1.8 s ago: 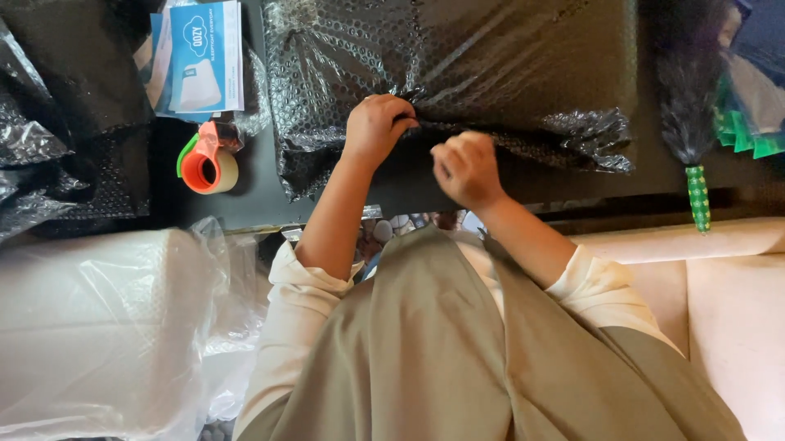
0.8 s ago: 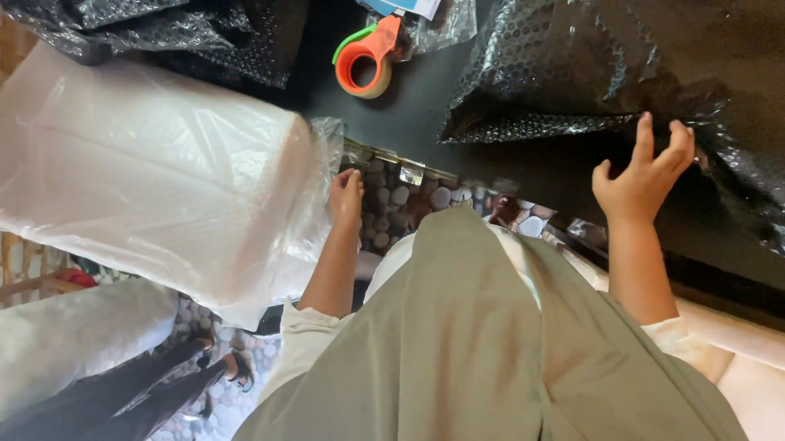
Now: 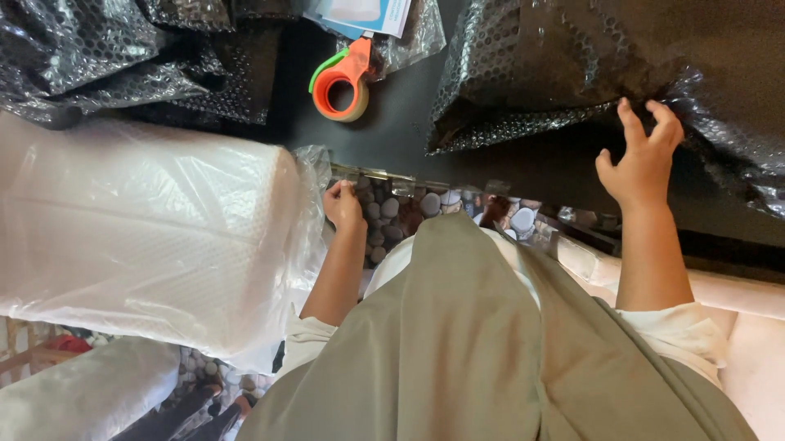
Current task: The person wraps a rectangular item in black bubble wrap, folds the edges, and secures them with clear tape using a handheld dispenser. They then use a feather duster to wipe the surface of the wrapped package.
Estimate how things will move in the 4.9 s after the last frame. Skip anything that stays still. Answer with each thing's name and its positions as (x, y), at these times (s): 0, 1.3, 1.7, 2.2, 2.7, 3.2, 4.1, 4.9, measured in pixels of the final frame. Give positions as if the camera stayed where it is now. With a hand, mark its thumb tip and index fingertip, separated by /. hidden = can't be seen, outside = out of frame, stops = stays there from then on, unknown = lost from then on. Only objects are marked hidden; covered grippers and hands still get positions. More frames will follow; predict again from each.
black bubble-wrapped package: (626, 67) (706, 65) (699, 67) (706, 75) (684, 78) (702, 72) (655, 87) (649, 72)
piece of clear tape: (346, 178) (669, 109) (662, 105) (671, 110) (656, 112) (657, 102) stops
left hand: (344, 183)/(343, 183) (655, 86)/(668, 86) (647, 83)/(663, 84) (677, 77)/(699, 78) (635, 120)/(677, 98) (432, 127)/(413, 110) (480, 127)/(493, 111) (472, 121)/(465, 119)
right hand: (609, 147)/(621, 104) (675, 148)/(701, 96) (659, 126)/(676, 113) (640, 141)/(661, 110) (644, 156)/(648, 135) (519, 159)/(510, 143) (478, 119)/(481, 133) (478, 101)/(476, 105)

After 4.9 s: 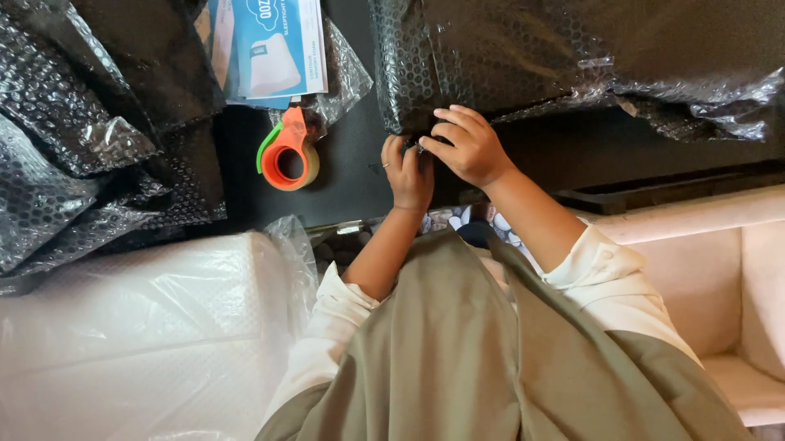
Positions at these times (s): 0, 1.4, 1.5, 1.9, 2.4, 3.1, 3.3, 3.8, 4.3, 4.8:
black bubble-wrapped package: (577, 55) (529, 63) (527, 62) (526, 66) (527, 71) (562, 60) (571, 62) (562, 72) (594, 62) (621, 11)
piece of clear tape: hidden (322, 234) (322, 234) (331, 238) (350, 272) (423, 119) (426, 108) (410, 92) (417, 102) hidden
left hand: (426, 145)/(418, 146) (308, 204)/(299, 191) (333, 241)/(318, 213) (342, 236)/(343, 242) (342, 277)/(342, 276) (415, 125)/(408, 110) (417, 116)/(409, 99) (425, 91)/(400, 62) (420, 131)/(401, 59) (673, 157)/(705, 133)
right hand: (424, 134)/(424, 138) (441, 145)/(411, 118) (443, 145)/(411, 120) (444, 148)/(412, 122) (454, 145)/(415, 120) (457, 144)/(439, 109) (438, 144)/(436, 108) (432, 125)/(430, 103) (462, 146)/(461, 119) (769, 141)/outside

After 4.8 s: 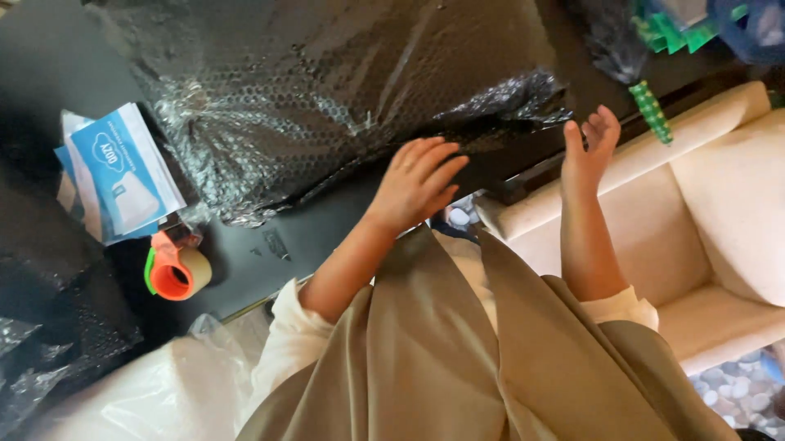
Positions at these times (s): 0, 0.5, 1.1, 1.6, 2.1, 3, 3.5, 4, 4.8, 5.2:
black bubble-wrapped package: (343, 86) (328, 65) (344, 51) (349, 64) (380, 84) (402, 108) (345, 130) (328, 89) (331, 70) (342, 60)
piece of clear tape: hidden hidden hidden hidden (277, 299) (277, 312) (362, 295) (527, 120) (503, 116) (521, 117)
left hand: (460, 183)/(466, 159) (505, 135)/(509, 136) (532, 76)/(533, 81) (535, 103)/(535, 80) (213, 304)/(203, 303) (284, 317)/(286, 318) (355, 287)/(355, 297) (499, 111)/(503, 126) (490, 131)/(487, 123) (514, 148)/(494, 131)
right hand: (569, 123)/(602, 111) (527, 129)/(521, 96) (521, 92)/(535, 90) (521, 77)/(539, 56) (537, 60)/(552, 30) (526, 98)/(536, 86) (514, 114)/(529, 101) (501, 130)/(513, 117) (503, 132)/(512, 111) (520, 139)/(520, 110)

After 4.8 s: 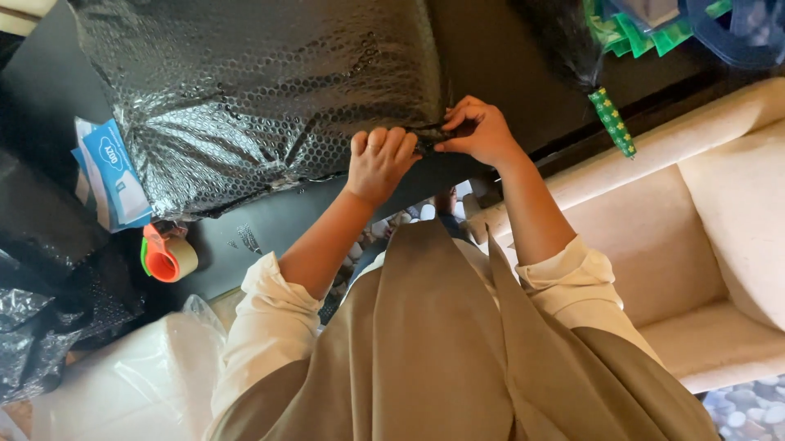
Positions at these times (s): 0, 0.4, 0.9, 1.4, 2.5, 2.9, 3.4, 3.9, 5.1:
black bubble-wrapped package: (264, 92) (262, 87) (263, 66) (305, 47) (242, 89) (256, 88) (249, 89) (208, 79) (257, 64)
piece of clear tape: (420, 137) (403, 150) hidden hidden hidden hidden hidden hidden hidden
left hand: (417, 148)/(408, 143) (418, 173)/(397, 156) (314, 159)/(328, 174) (268, 139)/(264, 157) (253, 172)/(224, 197) (155, 136)/(106, 142) (289, 151)/(285, 147) (200, 169)/(200, 169) (291, 142)/(297, 132)
right hand: (436, 148)/(446, 127) (447, 157)/(452, 127) outside (410, 65)/(455, 58) (407, 117)/(423, 122) (318, 248)/(314, 234) (351, 199)/(332, 150) (284, 41)/(307, 50) (417, 41)/(402, 48)

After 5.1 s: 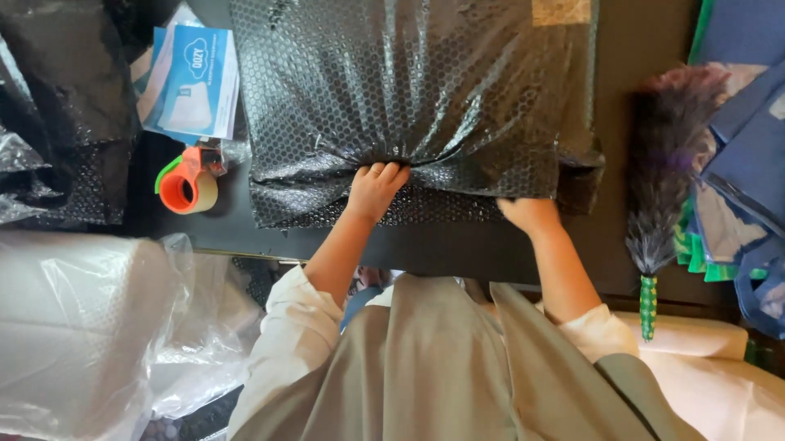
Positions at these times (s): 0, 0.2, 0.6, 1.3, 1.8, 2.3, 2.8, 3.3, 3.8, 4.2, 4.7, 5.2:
black bubble-wrapped package: (417, 98) (420, 104) (424, 119) (407, 131) (389, 134) (390, 151) (393, 153) (385, 167) (390, 172) (398, 153) (389, 145) (401, 129)
piece of clear tape: hidden hidden hidden hidden hidden hidden hidden (281, 270) (287, 280) (277, 314) (355, 219) (382, 153)
left hand: (395, 173)/(408, 169) (390, 185)/(405, 170) (395, 225)/(401, 190) (386, 186)/(395, 178) (360, 174)/(364, 169) (377, 158)/(369, 158) (365, 163)/(367, 163) (252, 265)/(241, 250) (288, 292)/(285, 292) (265, 324)/(271, 323) (345, 199)/(344, 211) (380, 132)/(379, 139)
right hand: (558, 170)/(545, 168) (566, 186)/(557, 178) (457, 218)/(458, 163) (470, 168)/(459, 165) (441, 184)/(442, 179) (427, 179)/(443, 172) (376, 198)/(375, 166) (395, 201)/(371, 164) (398, 202)/(370, 165) (406, 199)/(374, 162) (408, 197)/(406, 148) (395, 182)/(385, 156)

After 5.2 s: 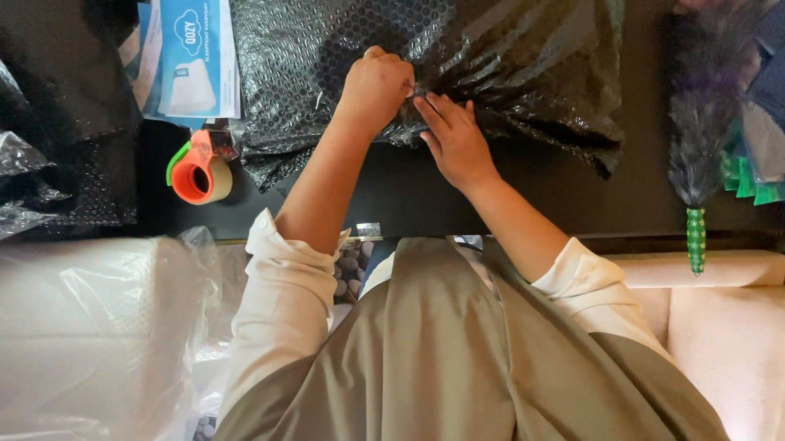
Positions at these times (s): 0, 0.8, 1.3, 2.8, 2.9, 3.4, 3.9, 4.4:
black bubble-wrapped package: (429, 71) (423, 73) (409, 100) (385, 129) (384, 131) (375, 133) (364, 124) (381, 114)
piece of clear tape: (412, 100) (406, 121) stops
piece of clear tape: hidden hidden hidden hidden hidden (341, 249) (349, 260) (274, 171)
left hand: (404, 80)/(404, 87) (289, 206)/(245, 180) (275, 170)/(265, 159) (271, 126)/(276, 124) stops
right hand: (427, 133)/(417, 102) (420, 147)/(418, 95) (313, 177)/(314, 179) (314, 197)/(310, 176) (336, 250)/(327, 217) (346, 247)/(342, 254) (349, 272)/(343, 273) (278, 162)/(274, 154)

